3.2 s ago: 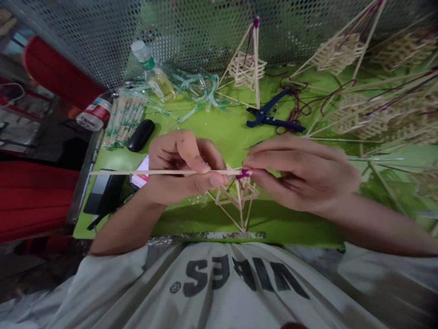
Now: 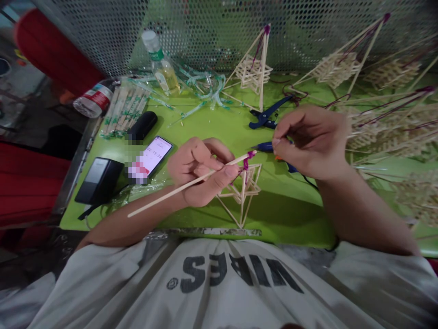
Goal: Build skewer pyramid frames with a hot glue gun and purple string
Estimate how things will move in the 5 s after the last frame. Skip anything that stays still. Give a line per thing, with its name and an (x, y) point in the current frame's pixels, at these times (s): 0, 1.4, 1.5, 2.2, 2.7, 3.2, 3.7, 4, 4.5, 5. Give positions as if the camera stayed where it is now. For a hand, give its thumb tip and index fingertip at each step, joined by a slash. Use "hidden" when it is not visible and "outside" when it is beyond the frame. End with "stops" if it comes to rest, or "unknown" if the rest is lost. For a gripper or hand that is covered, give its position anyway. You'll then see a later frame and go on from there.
wooden skewer with purple string tip: (192, 184) (196, 188) (196, 188) (197, 192) (194, 184) (171, 191) (192, 208) (200, 214) (198, 202) (199, 202)
blue hot glue gun: (275, 149) (275, 149) (275, 149) (275, 149) (275, 149) (275, 149) (275, 149) (275, 149) (280, 149) (300, 136)
clear plastic wrapper: (142, 192) (142, 192) (142, 192) (142, 192) (142, 192) (166, 213) (140, 207) stops
left hand: (240, 175)/(217, 173) (235, 177)/(214, 177) (235, 175)/(216, 175) (236, 179)/(216, 181) (229, 161)/(210, 166) (221, 173)/(203, 169) (217, 190)/(213, 189) (209, 209)/(225, 198) (193, 200)/(210, 193) (184, 201)/(213, 193)
right hand: (268, 147)/(275, 139) (261, 138)/(265, 136) (262, 137)/(268, 135) (306, 121)/(332, 128) (204, 248)/(197, 238) (190, 228)/(182, 216) (213, 252)/(216, 246) (253, 209)/(263, 214) (278, 157)/(295, 163) (297, 145)/(296, 156)

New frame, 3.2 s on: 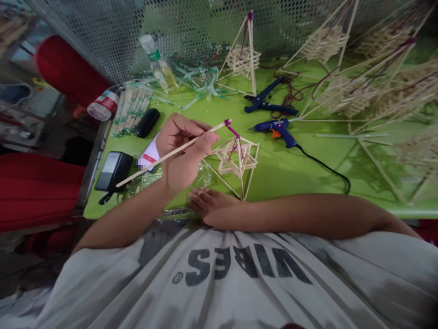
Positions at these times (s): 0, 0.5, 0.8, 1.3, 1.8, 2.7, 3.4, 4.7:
wooden skewer with purple string tip: (174, 153) (193, 171) (200, 168) (198, 164) (198, 162) (195, 165) (193, 165) (192, 168)
blue hot glue gun: (279, 128) (279, 128) (279, 128) (278, 130) (295, 112) hidden (322, 153) (321, 156)
clear plastic wrapper: (174, 196) (151, 190) stops
left hand: (214, 133)/(200, 135) (214, 155)/(211, 155) (208, 167)/(220, 155) (194, 163)/(208, 156) (186, 164)/(210, 154) (191, 166)/(215, 153) (191, 166)/(213, 150) (191, 168)/(210, 152)
right hand: (198, 211)/(190, 201) (218, 222)/(222, 219) (251, 177)/(261, 181) (276, 137)/(294, 142) (292, 121)/(292, 132) unknown

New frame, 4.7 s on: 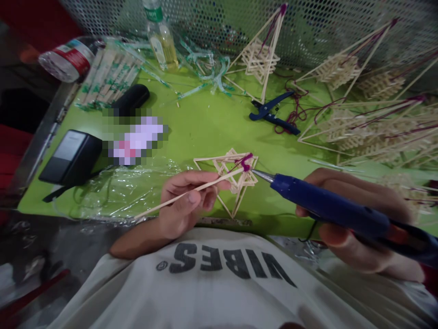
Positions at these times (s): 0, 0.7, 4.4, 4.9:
blue hot glue gun: (346, 212) (347, 214) (344, 236) (336, 235)
left hand: (188, 192)/(217, 176) (193, 196)/(220, 178) (207, 175)/(195, 181) (210, 182)/(200, 185)
right hand: (316, 239)/(314, 222) (317, 244)/(311, 225) (303, 235)/(298, 209) (300, 234)/(296, 210)

